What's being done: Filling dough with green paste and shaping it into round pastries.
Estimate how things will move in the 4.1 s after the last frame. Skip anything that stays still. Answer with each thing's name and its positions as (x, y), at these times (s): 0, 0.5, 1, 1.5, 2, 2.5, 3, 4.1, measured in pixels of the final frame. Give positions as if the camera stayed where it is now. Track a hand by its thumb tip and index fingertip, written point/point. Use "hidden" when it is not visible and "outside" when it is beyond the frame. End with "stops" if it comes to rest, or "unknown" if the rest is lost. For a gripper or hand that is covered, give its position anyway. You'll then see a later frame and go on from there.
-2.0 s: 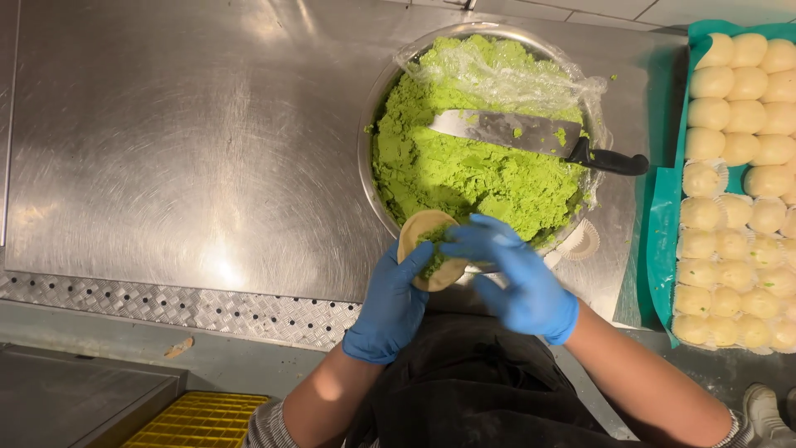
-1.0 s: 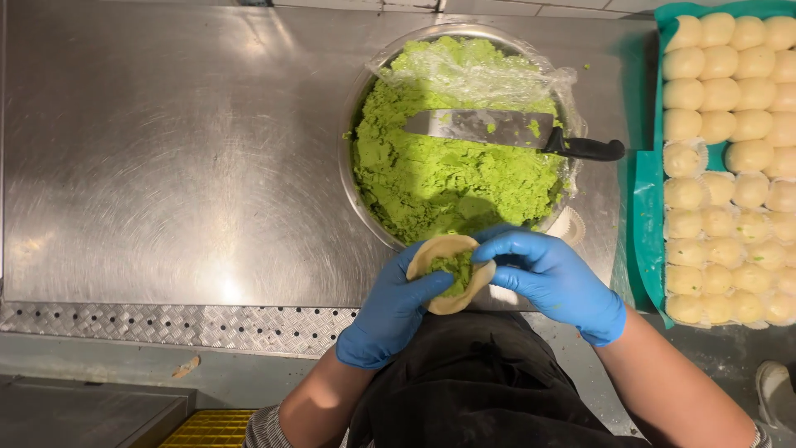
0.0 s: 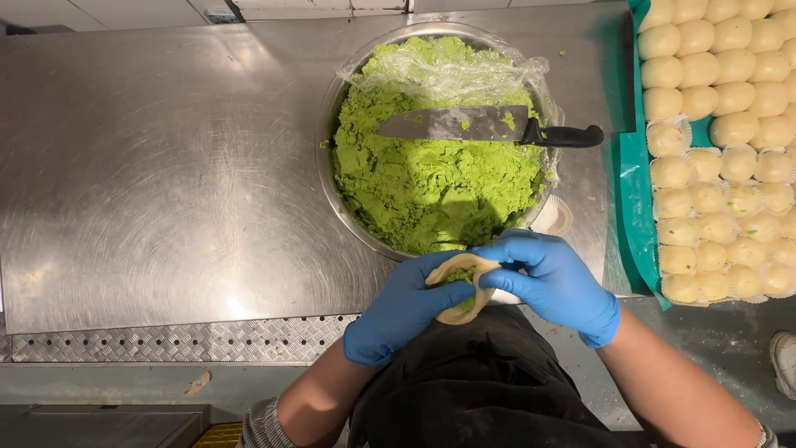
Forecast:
dough piece with green filling: (460, 286) (472, 275) (467, 255) (442, 254) (380, 259) (397, 269) (459, 292) (443, 288)
left hand: (463, 287)/(479, 260) (463, 256)/(487, 252) (452, 251)/(476, 222) (412, 238)/(455, 222) (364, 281)/(379, 228) (388, 290)/(399, 246) (465, 293)/(479, 264) (433, 277)/(443, 256)
right hand: (487, 281)/(480, 257) (506, 268)/(499, 254) (485, 285)/(467, 257) (458, 286)/(452, 264) (452, 224)/(438, 202) (474, 228)/(461, 217) (495, 289)/(485, 266) (527, 221)/(535, 233)

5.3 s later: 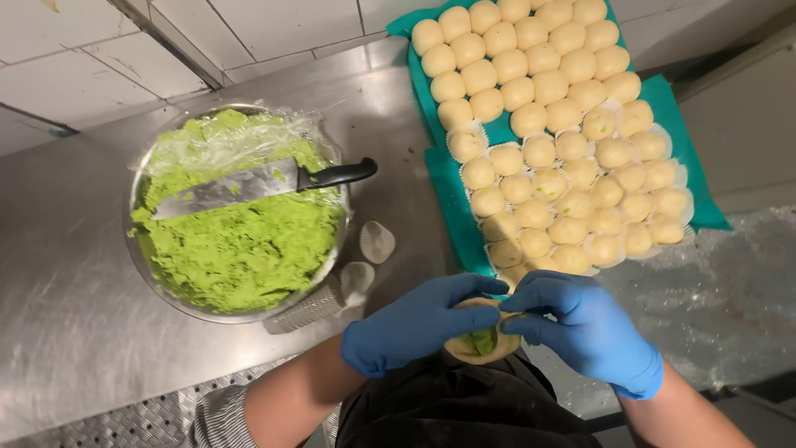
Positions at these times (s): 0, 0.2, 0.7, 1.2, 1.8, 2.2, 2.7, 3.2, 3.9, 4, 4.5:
dough piece with green filling: (481, 332) (509, 301) (529, 318) (546, 301) (562, 298) (562, 299) (566, 290) (571, 315) (563, 322) (568, 331) (565, 329)
left hand: (489, 322)/(503, 292) (508, 296)/(521, 267) (538, 308)/(549, 276) (555, 304)/(574, 265) (570, 295)/(585, 261) (569, 296)/(588, 264) (568, 289)/(586, 257) (572, 302)/(587, 270) (521, 256)/(588, 247) (523, 246)/(605, 249) (509, 234)/(597, 240)
right hand: (509, 330)/(508, 311) (541, 300)/(545, 295) (551, 331)/(557, 313) (572, 309)/(578, 301) (579, 300)/(581, 287) (587, 312)/(597, 293) (586, 298)/(589, 282) (586, 324)/(575, 291) (575, 353)/(580, 329) (575, 362)/(580, 333) (569, 365)/(580, 334)

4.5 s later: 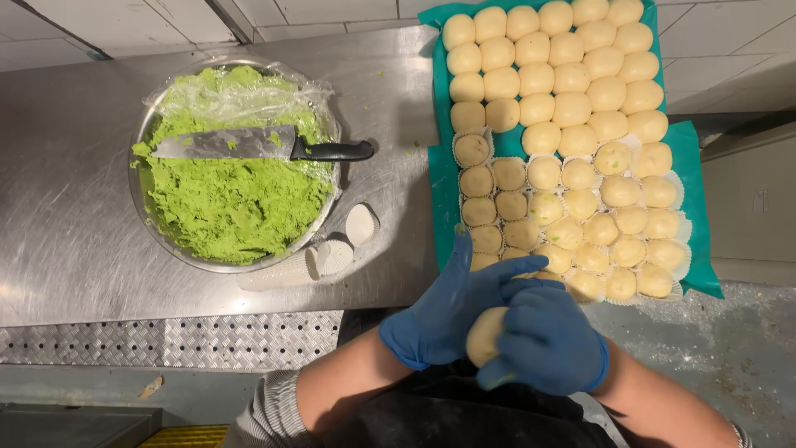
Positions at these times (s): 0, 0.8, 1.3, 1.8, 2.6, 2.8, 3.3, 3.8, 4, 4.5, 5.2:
dough piece with green filling: (489, 336) (484, 316) (503, 297) (466, 283) (479, 298) (513, 325) (501, 328) (467, 325) (475, 322) (497, 316) (474, 312)
left hand: (457, 232)/(548, 260) (452, 243)/(541, 253) (534, 330)/(518, 254) (459, 251)/(472, 258) (455, 258)/(500, 252) (455, 268)/(524, 247) (396, 258)/(517, 218) (384, 248)/(499, 204) (398, 246)/(508, 209) (399, 255)/(509, 220) (399, 231)/(524, 218)
right hand: (485, 372)/(501, 344) (487, 331)/(501, 305) (577, 295)/(534, 271) (587, 294)/(561, 276) (508, 340)/(516, 295) (485, 376)/(500, 323) (465, 346)/(479, 304) (457, 346)/(464, 315) (450, 352)/(456, 325) (449, 343)/(464, 308) (510, 330)/(500, 298)

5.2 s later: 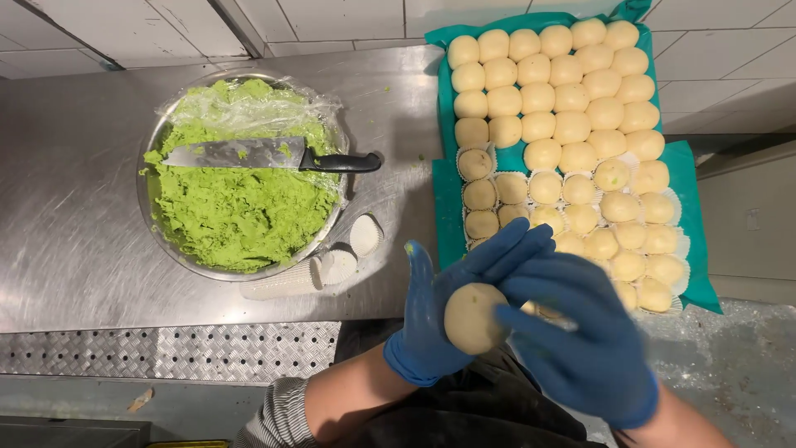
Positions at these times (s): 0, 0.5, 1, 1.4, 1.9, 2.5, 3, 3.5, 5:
dough piece with green filling: (475, 317) (480, 328) (531, 303) (503, 293) (490, 312) (502, 321) (511, 308) (486, 333) hidden
small stack of white paper cups: (366, 235) (366, 235) (366, 235) (366, 235) (366, 235) (366, 235) (366, 235) (366, 235) (480, 252)
left hand: (401, 238)/(524, 224) (408, 248)/(533, 235) (432, 258)/(483, 225) (439, 256)/(510, 251) (474, 274)/(530, 266) (478, 257)/(542, 269) (451, 253)/(526, 249) (447, 253)/(545, 256) (419, 298)/(415, 263)
right hand: (511, 336)/(501, 303) (523, 334)/(518, 315) (571, 280)/(512, 253) (485, 338)/(501, 299) (493, 341)/(504, 318) (506, 339)/(523, 318) (489, 335)/(512, 284) (466, 366)/(469, 339) (482, 258)/(474, 256)

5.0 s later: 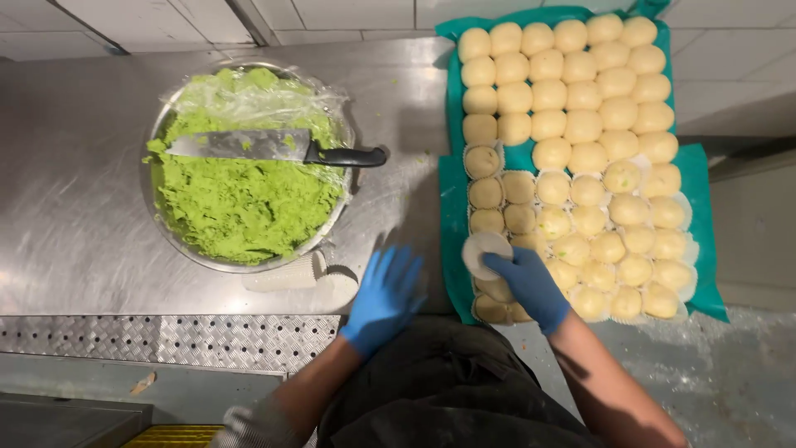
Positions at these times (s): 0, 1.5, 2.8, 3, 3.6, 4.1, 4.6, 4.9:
dough piece with green filling: hidden hidden (502, 278) (513, 260) (493, 276) (491, 293) (491, 281) (485, 279)
small stack of white paper cups: (485, 255) (460, 297) (378, 239) stops
single white paper cup: hidden hidden hidden (486, 272) (499, 295) (494, 304) (486, 288) (480, 283)
left hand: (422, 299)/(419, 263) (461, 291)/(468, 269) (479, 267)/(493, 249) (481, 264)/(498, 256) (485, 273)/(501, 260) (485, 286)/(498, 276) (470, 272)/(494, 278) (447, 260)/(487, 261)
right hand: (488, 262)/(480, 259) (479, 293)/(478, 275) (491, 288)/(497, 253) (522, 268)/(520, 232) (529, 290)/(530, 255) (532, 295)/(535, 281) (496, 314)/(500, 274) (479, 310)/(489, 267)

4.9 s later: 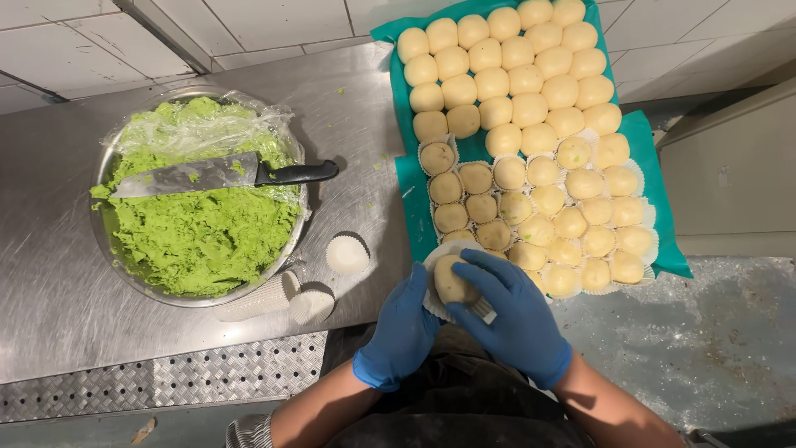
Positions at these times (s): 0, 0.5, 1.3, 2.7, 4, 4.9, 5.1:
dough piece with green filling: (455, 279) (448, 255) (487, 247) (476, 149) stops
plain dough ball: (502, 141) (502, 141) (502, 141) (502, 141) (506, 144) (386, 278) (386, 295)
single white paper cup: (450, 284) (433, 262) (467, 248) (472, 150) stops
left hand: (415, 266)/(456, 260) (419, 261)/(440, 265) (453, 283)/(450, 273) (392, 267)/(394, 240) (384, 274)/(388, 250) (386, 278)/(403, 241) (407, 299)/(404, 232)
right hand: (453, 311)/(455, 267) (443, 286)/(452, 235) (482, 275)/(489, 227) (477, 155)/(471, 146) (506, 159)/(516, 133) (491, 189)/(493, 170) (472, 224)/(461, 202)

